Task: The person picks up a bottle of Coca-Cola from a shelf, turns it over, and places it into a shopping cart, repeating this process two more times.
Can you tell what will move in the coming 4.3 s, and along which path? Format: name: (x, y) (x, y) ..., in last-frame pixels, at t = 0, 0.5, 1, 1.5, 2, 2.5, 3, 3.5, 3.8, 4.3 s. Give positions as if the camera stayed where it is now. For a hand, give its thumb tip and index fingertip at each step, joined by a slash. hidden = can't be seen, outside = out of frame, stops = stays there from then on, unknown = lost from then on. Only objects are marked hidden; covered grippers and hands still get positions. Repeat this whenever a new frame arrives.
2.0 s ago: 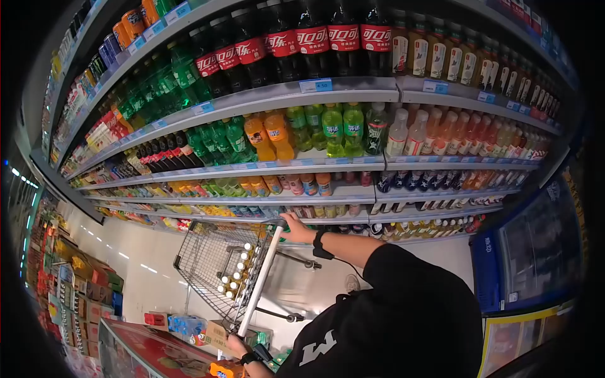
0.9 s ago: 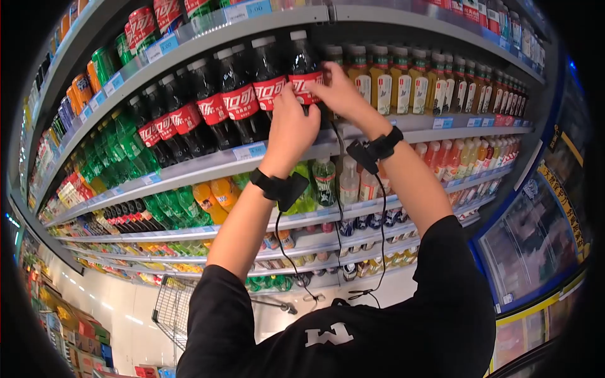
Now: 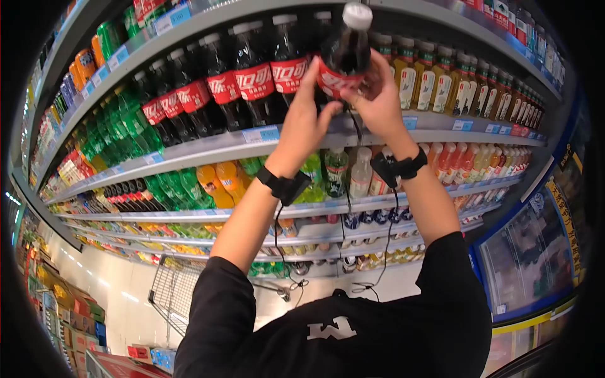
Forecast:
Coca-Cola bottle with red label: (342, 68) (253, 121) (160, 242) (145, 271) (156, 262) (160, 251) (158, 258) stops
left hand: (340, 108)/(314, 63) (265, 167)/(217, 115) (163, 267)/(139, 249) (151, 293)/(139, 286) (160, 285)/(147, 276) (170, 277)/(153, 263) (158, 282)/(153, 266) (152, 280)/(147, 262) (152, 281)/(149, 263) (158, 282)/(149, 264)
right hand: (340, 92)/(362, 49) (253, 133)/(266, 92) (173, 242)/(163, 247) (153, 272)/(145, 276) (163, 264)/(155, 267) (163, 263)/(163, 240) (157, 279)/(154, 262) (155, 273)/(151, 252) (157, 279)/(156, 247) (159, 285)/(161, 247)

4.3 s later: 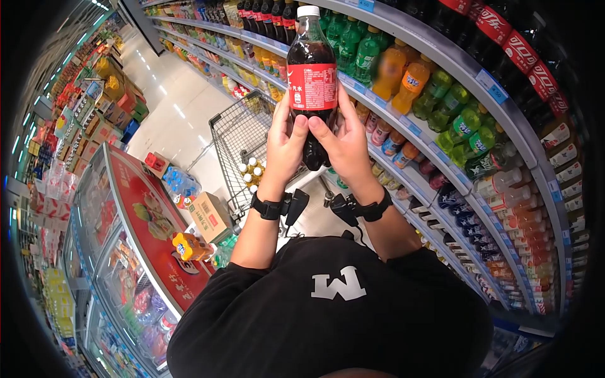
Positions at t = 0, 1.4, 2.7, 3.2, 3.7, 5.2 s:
Coca-Cola bottle with red label: (312, 90) (322, 96) (306, 110) (243, 115) (236, 110) (237, 106)
left hand: (305, 115)/(296, 88) (308, 120)/(307, 94) (292, 115)/(302, 105) (258, 131)/(241, 109) (247, 127)/(226, 104) (247, 118)/(234, 99)
right hand: (311, 120)/(334, 81) (335, 121)/(346, 78) (326, 99)/(325, 73) (244, 109)/(246, 81) (230, 101)/(233, 89) (244, 115)/(234, 95)

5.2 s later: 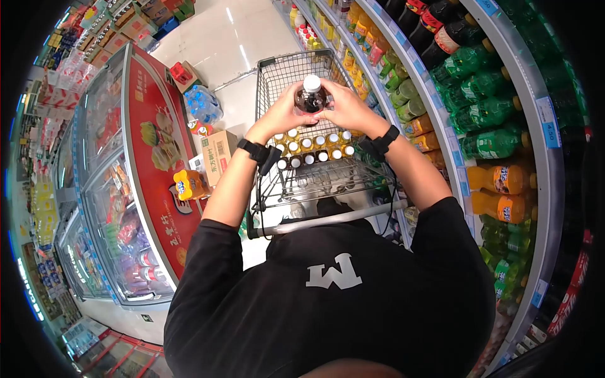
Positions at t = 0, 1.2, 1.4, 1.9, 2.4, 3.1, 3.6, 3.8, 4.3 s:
Coca-Cola bottle with red label: (311, 97) (305, 127) (305, 129) (316, 131) (316, 131) (316, 131) (316, 131) (316, 131) (322, 129)
left hand: (318, 121)/(309, 81) (302, 136)/(302, 122) (303, 137)/(303, 122) (288, 126)/(288, 118) (240, 170)/(240, 166) (240, 175)/(239, 173) (255, 125)/(260, 117) (295, 60)/(296, 62) (306, 133)/(306, 131)
right hand: (317, 118)/(314, 81) (305, 133)/(306, 121) (304, 135)/(306, 122) (322, 134)/(321, 117) (346, 150)/(350, 141) (372, 162)/(373, 154) (348, 138)/(349, 129) (321, 92)/(322, 90) (333, 126)/(335, 126)

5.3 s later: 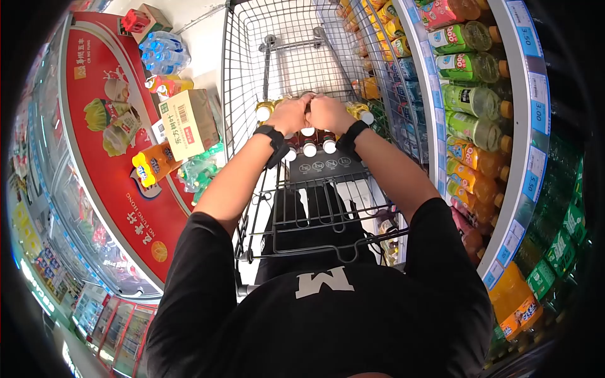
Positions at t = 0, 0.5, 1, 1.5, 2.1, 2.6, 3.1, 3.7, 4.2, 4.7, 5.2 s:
left hand: (311, 126)/(311, 99) (300, 118)/(307, 99) (299, 120)/(303, 100) (295, 119)/(297, 98) (353, 251)/(360, 234) (382, 331)/(378, 324) (402, 327)/(405, 312) (401, 374)/(405, 369) outside unknown
right hand: (310, 117)/(315, 112) (300, 113)/(306, 115) (297, 119)/(303, 108) (325, 112)/(321, 95) (371, 94)/(362, 76) (468, 291)/(467, 285) (436, 363)/(438, 361) (442, 363)/(445, 362) outside outside outside

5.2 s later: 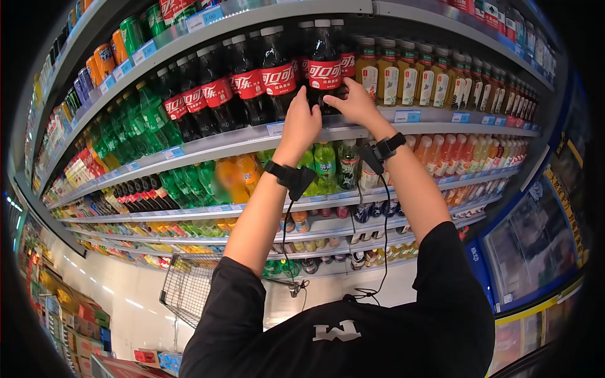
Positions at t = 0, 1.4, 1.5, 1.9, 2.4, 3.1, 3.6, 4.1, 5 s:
Coca-Cola bottle with red label: (324, 71) (263, 158) (257, 164) (230, 187) (231, 187) (237, 188) (241, 187) (248, 184) (242, 190)
left hand: (317, 106)/(302, 87) (267, 189)/(248, 166) (260, 197)/(242, 175) (239, 217)/(221, 198) (239, 216)/(223, 198) (243, 211)/(230, 199) (243, 210)/(233, 200) (254, 208)/(243, 199) (243, 213)/(238, 202)
right hand: (328, 98)/(335, 84) (270, 187)/(276, 160) (263, 195)/(268, 167) (239, 213)/(245, 185) (245, 207)/(247, 188) (248, 208)/(248, 191) (259, 200)/(250, 196) (259, 200)/(253, 190) (250, 204)/(250, 183)

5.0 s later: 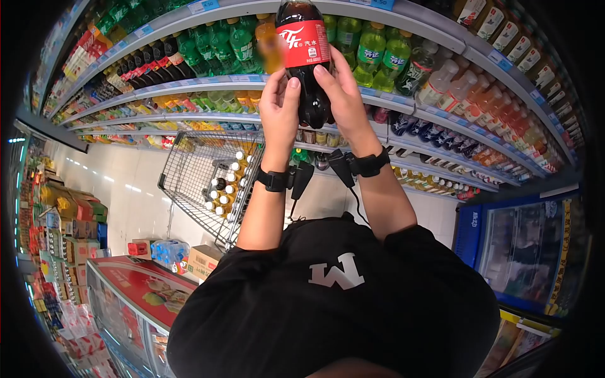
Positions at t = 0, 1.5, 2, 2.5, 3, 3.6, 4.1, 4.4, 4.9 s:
Coca-Cola bottle with red label: (304, 49) (300, 53) (300, 60) (269, 88) (185, 116) (105, 161) (89, 133) (113, 133) (164, 155)
left hand: (298, 80)/(290, 66) (283, 77)/(292, 67) (291, 84)/(278, 66) (276, 110)/(252, 94) (182, 125)/(175, 114) (80, 153)/(86, 145) (81, 134)/(85, 129) (115, 137)/(114, 137) (169, 161)/(165, 160)
right hand: (318, 69)/(318, 44) (315, 73)/(303, 60) (325, 68)/(306, 56) (290, 89)/(271, 83) (195, 102)/(182, 105) (84, 131)/(79, 136) (84, 116)/(81, 129) (114, 124)/(111, 132) (163, 152)/(163, 155)

